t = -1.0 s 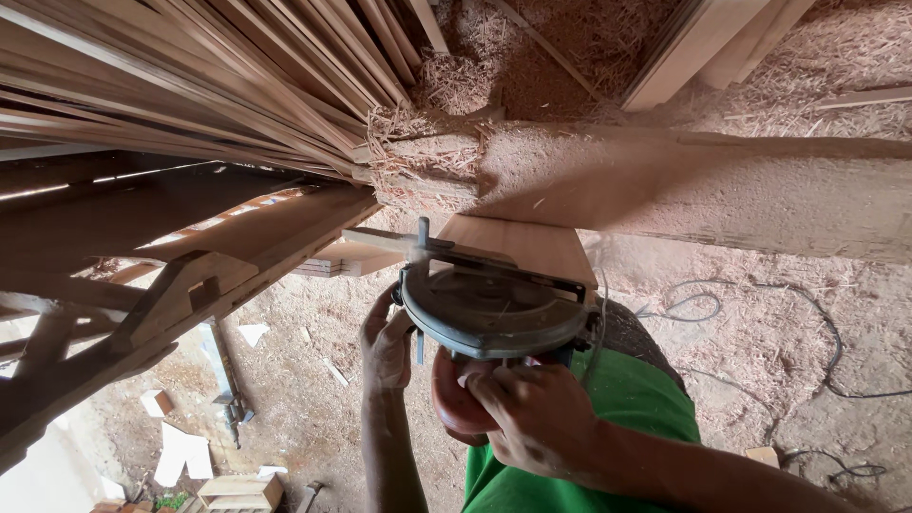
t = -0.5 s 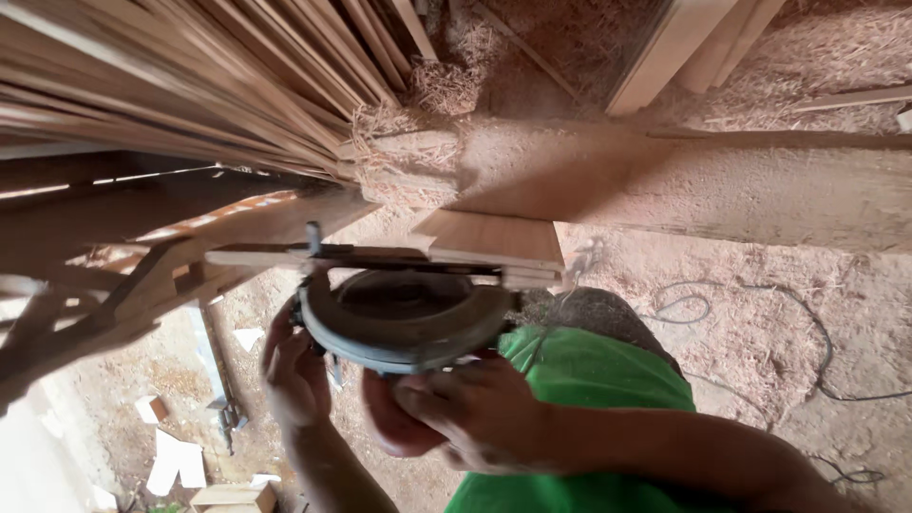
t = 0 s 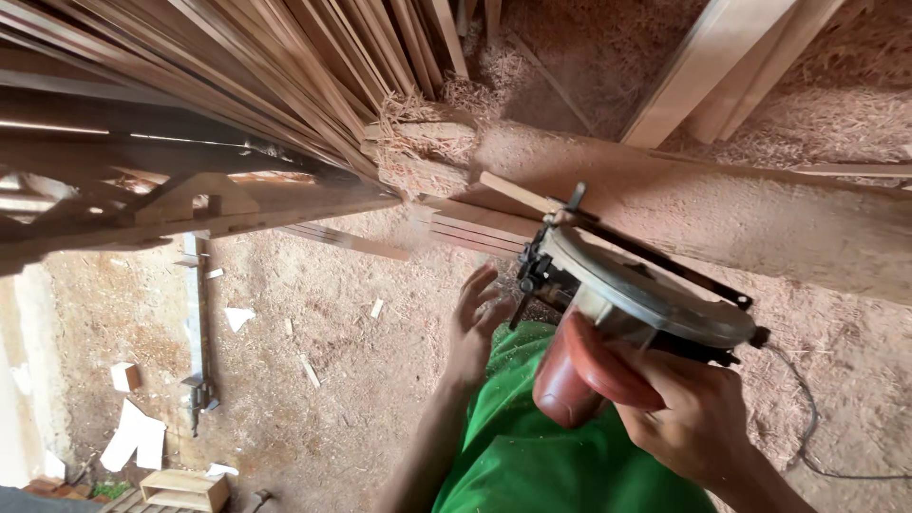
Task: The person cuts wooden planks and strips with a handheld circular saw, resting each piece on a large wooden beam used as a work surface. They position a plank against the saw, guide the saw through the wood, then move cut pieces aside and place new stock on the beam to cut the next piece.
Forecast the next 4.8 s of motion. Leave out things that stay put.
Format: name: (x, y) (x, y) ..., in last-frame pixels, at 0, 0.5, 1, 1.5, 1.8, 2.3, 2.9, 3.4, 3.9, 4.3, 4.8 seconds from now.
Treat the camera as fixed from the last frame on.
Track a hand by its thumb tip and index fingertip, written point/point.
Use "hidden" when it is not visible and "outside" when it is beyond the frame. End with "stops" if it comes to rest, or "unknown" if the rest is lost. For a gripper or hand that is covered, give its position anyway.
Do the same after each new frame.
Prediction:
circular saw with red handle: (620, 306) (596, 307) (578, 310) (556, 307) (537, 298) (493, 288) (464, 282) (430, 272) (510, 293) (725, 302) (724, 260)
left hand: (504, 305)/(489, 272) (517, 294)/(505, 257) (500, 290)/(494, 259) (479, 285)/(472, 256) (459, 280)/(452, 253) (418, 266)/(411, 242) (396, 258)/(393, 235) (365, 251)/(361, 230) (434, 302)/(386, 243) (743, 379)/(813, 367) (754, 331)/(793, 320)
right hand: (611, 381)/(609, 344) (617, 387)/(599, 351) (606, 392)/(590, 353) (583, 386)/(568, 346) (561, 370)/(547, 337) (511, 355)/(494, 321) (472, 346)/(460, 314) (435, 331)/(417, 293) (522, 365)/(498, 329) (676, 397)/(671, 371) (686, 336)/(700, 322)

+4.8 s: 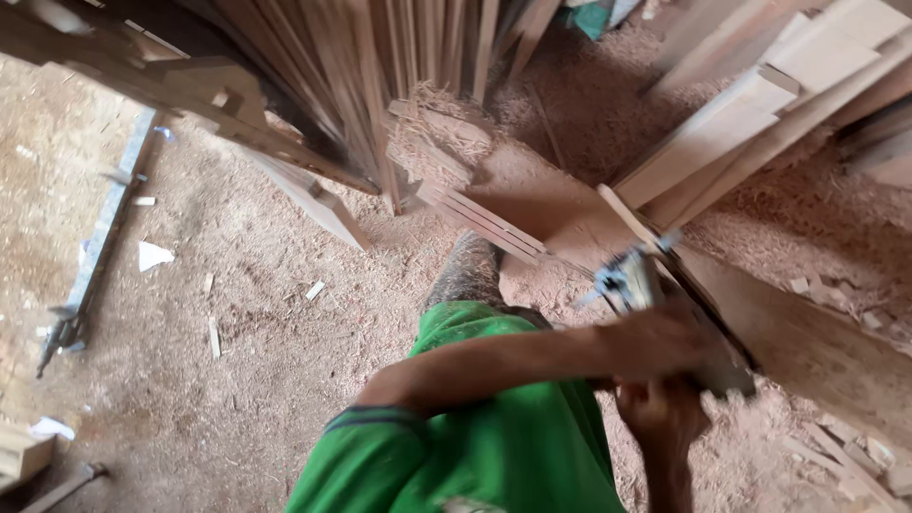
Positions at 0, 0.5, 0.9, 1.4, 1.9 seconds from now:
circular saw with red handle: (667, 313) (635, 229) (654, 248) (668, 254) (667, 250)
wide wooden plank with grooved end: (486, 224) (486, 224) (486, 224) (479, 237) (427, 290)
left hand: (688, 367)/(720, 363) (409, 329)/(398, 312) (471, 210)/(468, 214) (470, 211)/(443, 202) (413, 274)/(381, 265)
right hand: (628, 364)/(642, 355) (639, 251)/(632, 228) (676, 277)/(683, 246) (624, 330)/(638, 306) (623, 405)/(635, 382)

